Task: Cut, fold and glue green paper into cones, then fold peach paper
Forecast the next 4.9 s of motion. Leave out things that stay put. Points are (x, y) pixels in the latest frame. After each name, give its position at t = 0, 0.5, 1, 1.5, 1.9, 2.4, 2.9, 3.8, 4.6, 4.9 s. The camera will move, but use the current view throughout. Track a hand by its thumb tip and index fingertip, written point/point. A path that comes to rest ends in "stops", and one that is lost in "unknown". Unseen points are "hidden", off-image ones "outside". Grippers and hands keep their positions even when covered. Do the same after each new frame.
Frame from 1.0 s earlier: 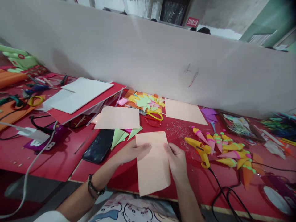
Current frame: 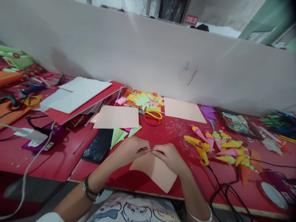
peach paper sheet: (155, 168) (149, 162) (149, 165) (145, 159) (137, 159) (147, 162) (149, 159) (147, 167) (147, 158) (148, 164)
left hand: (148, 150)/(148, 153) (140, 144)/(139, 148) (144, 146)/(143, 150) (140, 145)/(139, 150) (128, 145)/(127, 148) (146, 148)/(145, 150) (131, 141)/(130, 145) (148, 150)/(144, 154) (142, 146)/(141, 148) (148, 148)/(147, 151)
right hand: (153, 151)/(154, 160) (171, 149)/(168, 155) (149, 145)/(145, 145) (160, 144)/(158, 146) (168, 140)/(165, 137) (148, 150)/(151, 155) (159, 148)/(162, 155) (155, 151)/(155, 156) (160, 149)/(158, 152) (151, 150)/(152, 156)

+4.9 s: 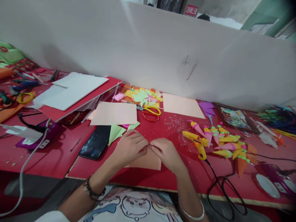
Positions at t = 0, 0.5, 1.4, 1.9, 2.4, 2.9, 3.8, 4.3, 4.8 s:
peach paper sheet: (146, 160) (150, 156) (148, 142) (149, 154) (151, 149) (152, 152) (152, 154) (157, 157) (168, 162)
left hand: (145, 144)/(145, 147) (132, 140)/(132, 144) (145, 143)/(147, 145) (150, 153)/(152, 149) (129, 136)/(129, 139) (144, 144)/(147, 138) (146, 142)/(151, 134) stops
right hand: (149, 146)/(150, 151) (161, 145)/(160, 150) (153, 148)/(157, 140) (142, 161)/(148, 143) (172, 139)/(174, 146) (169, 143)/(171, 138) (168, 151)/(169, 142) (173, 155)/(173, 147) (179, 159)/(178, 154)

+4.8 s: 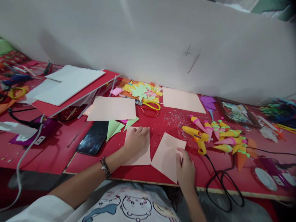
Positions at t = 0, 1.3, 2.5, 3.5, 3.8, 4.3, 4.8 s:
peach paper sheet: (168, 157) (162, 153) (163, 149) (159, 143) stops
peach paper half sheet: (139, 149) (110, 113) (118, 118) stops
left hand: (146, 137)/(149, 128) (86, 117)/(93, 118) (150, 163)/(158, 144) (154, 157)/(156, 136) stops
right hand: (179, 154)/(177, 149) (176, 151)/(171, 148) (173, 156)/(167, 152) (159, 142)/(160, 144) (158, 141)/(159, 143) stops

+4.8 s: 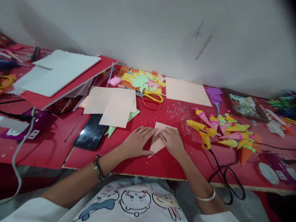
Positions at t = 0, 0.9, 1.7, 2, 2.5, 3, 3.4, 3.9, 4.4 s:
peach paper sheet: (160, 138) (159, 137) (162, 137) (163, 137) (162, 137) (161, 135) (160, 139) (147, 153) (152, 152)
left hand: (156, 155)/(158, 130) (151, 159)/(158, 137) (149, 159)/(159, 138) (149, 159)/(159, 138) (149, 164)/(159, 135) (153, 149)/(160, 136) (150, 139)/(154, 138) (146, 139)/(150, 141) (142, 156)/(149, 152)
right hand: (160, 135)/(161, 136) (159, 135)/(162, 137) (165, 159)/(156, 153) (180, 149)/(171, 142) (177, 147)/(175, 136) (169, 143)/(168, 136) (167, 161)/(169, 137) (164, 156)/(156, 149) (164, 156)/(154, 150)

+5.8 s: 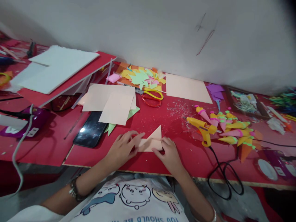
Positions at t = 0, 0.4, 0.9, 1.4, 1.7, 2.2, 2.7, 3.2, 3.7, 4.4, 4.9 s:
peach paper sheet: (152, 141) (154, 141) (152, 141) (151, 141) (151, 141) (151, 141) (151, 136) (163, 137) (161, 138) (158, 140) (158, 140)
left hand: (136, 146)/(144, 136) (138, 152)/(152, 151) (124, 156)/(140, 152) (124, 155)/(138, 153) (124, 157)/(138, 152) (123, 158)/(137, 153) (130, 144)/(140, 140) (152, 140)/(155, 135) (154, 135)/(156, 128) stops
right hand: (154, 147)/(157, 148) (158, 147)/(162, 150) (165, 149)/(163, 139) (149, 162)/(144, 152) (160, 160)/(155, 152) (163, 152)/(159, 143) (157, 143)/(152, 145) (170, 131)/(164, 135) (166, 132)/(163, 131) (168, 135)/(165, 134) (169, 139)/(166, 136)

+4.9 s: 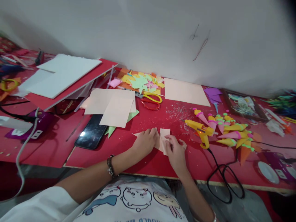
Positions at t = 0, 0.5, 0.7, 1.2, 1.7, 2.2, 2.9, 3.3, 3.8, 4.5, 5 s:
peach paper sheet: (157, 142) (157, 142) (158, 143) (150, 140) (149, 136) (149, 135) (151, 144) (150, 146) (148, 148) (150, 141) (150, 141)
small peach paper strip: (165, 141) (178, 146) (174, 144) (161, 132) (141, 80) (141, 81) stops
left hand: (153, 139)/(157, 131) (152, 139)/(157, 131) (158, 139)/(161, 130) (158, 129)/(155, 132) (140, 82)/(139, 82) (141, 90)/(142, 78) (143, 148)/(152, 145) (142, 154)/(150, 149) (139, 153)/(146, 149) (142, 147)/(143, 146) (141, 143)/(137, 145)
right hand: (168, 142)/(165, 138) (181, 147)/(177, 146) (178, 146)/(174, 143) (165, 134)/(162, 131) (153, 143)/(156, 129) (157, 141)/(157, 129) (161, 147)/(153, 145) (163, 153)/(153, 148) (162, 152)/(151, 151) (162, 148)/(160, 151) (160, 144)/(162, 149)

